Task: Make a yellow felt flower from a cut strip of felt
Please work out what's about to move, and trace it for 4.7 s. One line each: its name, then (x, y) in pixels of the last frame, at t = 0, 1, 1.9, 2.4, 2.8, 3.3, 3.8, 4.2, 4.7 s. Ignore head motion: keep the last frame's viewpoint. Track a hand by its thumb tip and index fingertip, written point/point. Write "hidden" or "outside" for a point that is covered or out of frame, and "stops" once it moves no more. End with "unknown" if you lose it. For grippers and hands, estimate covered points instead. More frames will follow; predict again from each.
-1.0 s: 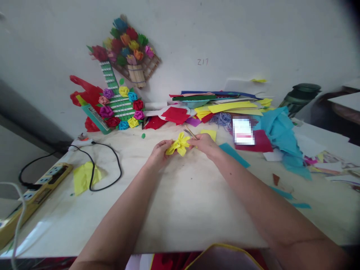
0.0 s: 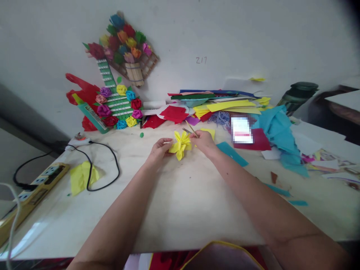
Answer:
yellow felt flower: (181, 145) (179, 154) (181, 155) (181, 158) (178, 155) (179, 155) (178, 157) stops
thin wooden stick: (192, 129) (181, 136) (179, 137) (181, 135) (182, 136) (184, 140) (183, 143) (182, 144) (181, 146)
left hand: (174, 143)/(173, 142) (175, 148)/(173, 137) (176, 148)/(179, 148) (178, 150)/(179, 151) (175, 147)/(175, 148) (176, 148)/(176, 148) (177, 148)/(178, 148) (175, 149)/(177, 149) (173, 148)/(176, 149)
right hand: (191, 139)/(190, 138) (184, 143)/(182, 143) (181, 143)/(179, 142) (182, 139)/(181, 139) (186, 138)/(184, 142) (184, 142)/(180, 141) (183, 145)/(178, 144) (182, 146)/(175, 144) (181, 147)/(173, 143)

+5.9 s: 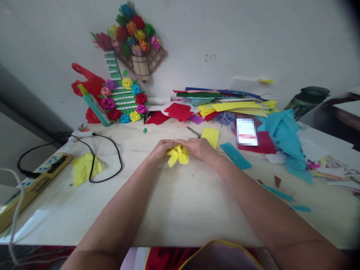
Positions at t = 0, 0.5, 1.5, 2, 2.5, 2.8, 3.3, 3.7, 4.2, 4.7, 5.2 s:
yellow felt flower: (178, 154) (180, 154) (182, 151) (182, 153) (182, 154) (183, 154) (183, 148) (183, 148) (184, 152) stops
thin wooden stick: (180, 143) (180, 143) (217, 149) (216, 148) (216, 150) (182, 143) (218, 147) (185, 141) (185, 142) (184, 141) (220, 147)
right hand: (189, 145)/(178, 140) (185, 146)/(178, 141) (185, 146)/(180, 145) stops

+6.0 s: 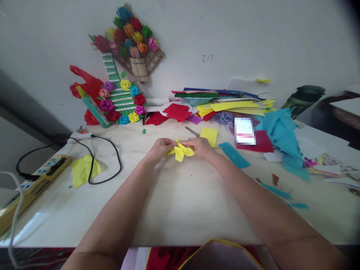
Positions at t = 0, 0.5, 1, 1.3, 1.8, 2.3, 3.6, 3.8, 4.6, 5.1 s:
thin wooden stick: (216, 148) (218, 149) (217, 148) (216, 148) (181, 144) (181, 146) (188, 144) (190, 143) (192, 142) (188, 145)

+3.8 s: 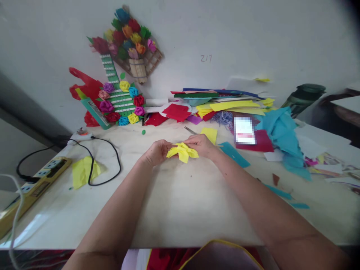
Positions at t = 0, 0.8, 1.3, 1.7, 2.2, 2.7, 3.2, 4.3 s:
thin wooden stick: (189, 143) (191, 143) (187, 145) (183, 146) (185, 146) (186, 145) (219, 145) (183, 145)
left hand: (171, 145)/(178, 146) (173, 145)/(179, 144) (178, 143)/(181, 147) (178, 146)/(179, 148) (182, 148)/(182, 150) (181, 146)/(180, 150) (180, 142)/(182, 149) (181, 147)/(181, 149)

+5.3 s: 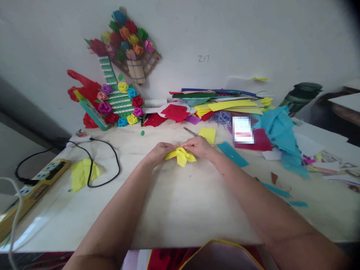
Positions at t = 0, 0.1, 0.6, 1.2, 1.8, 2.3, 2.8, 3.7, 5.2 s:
yellow felt flower: (181, 155) (182, 156) (181, 156) (180, 156) (181, 152) (181, 151) (180, 152) (176, 143) (177, 147)
thin wooden stick: (186, 146) (186, 146) (182, 147) (182, 146) (178, 145) (178, 145) (183, 144) (183, 140) (186, 137)
left hand: (179, 147)/(179, 152) (179, 149)/(179, 152) (179, 148)/(177, 152) (179, 147)/(176, 151) (175, 149)/(179, 146) (175, 149)/(178, 145) (174, 149)/(177, 145) (172, 145)/(172, 141) (172, 140)/(174, 142)
right hand: (184, 147)/(180, 147) (184, 148)/(180, 147) (183, 147)/(180, 147) (183, 147)/(179, 147) (184, 144)/(180, 144) (184, 145)/(180, 143) (184, 144)/(179, 144) (186, 143)/(184, 138) (190, 141)/(192, 144)

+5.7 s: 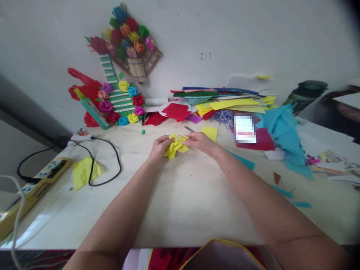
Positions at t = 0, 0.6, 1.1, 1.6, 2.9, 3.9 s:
yellow felt flower: (176, 146) (178, 149) (180, 151) (181, 150) (186, 157) (185, 156)
left hand: (174, 139)/(174, 140) (174, 140)/(173, 141) (177, 143)/(177, 139) (179, 144)/(179, 138) (183, 148)/(183, 147) (181, 146)/(181, 149)
right hand: (184, 143)/(182, 142) (189, 145)/(182, 138) (189, 145)/(182, 137) (186, 137)/(190, 140) (186, 141)/(190, 145) (186, 143)/(190, 147)

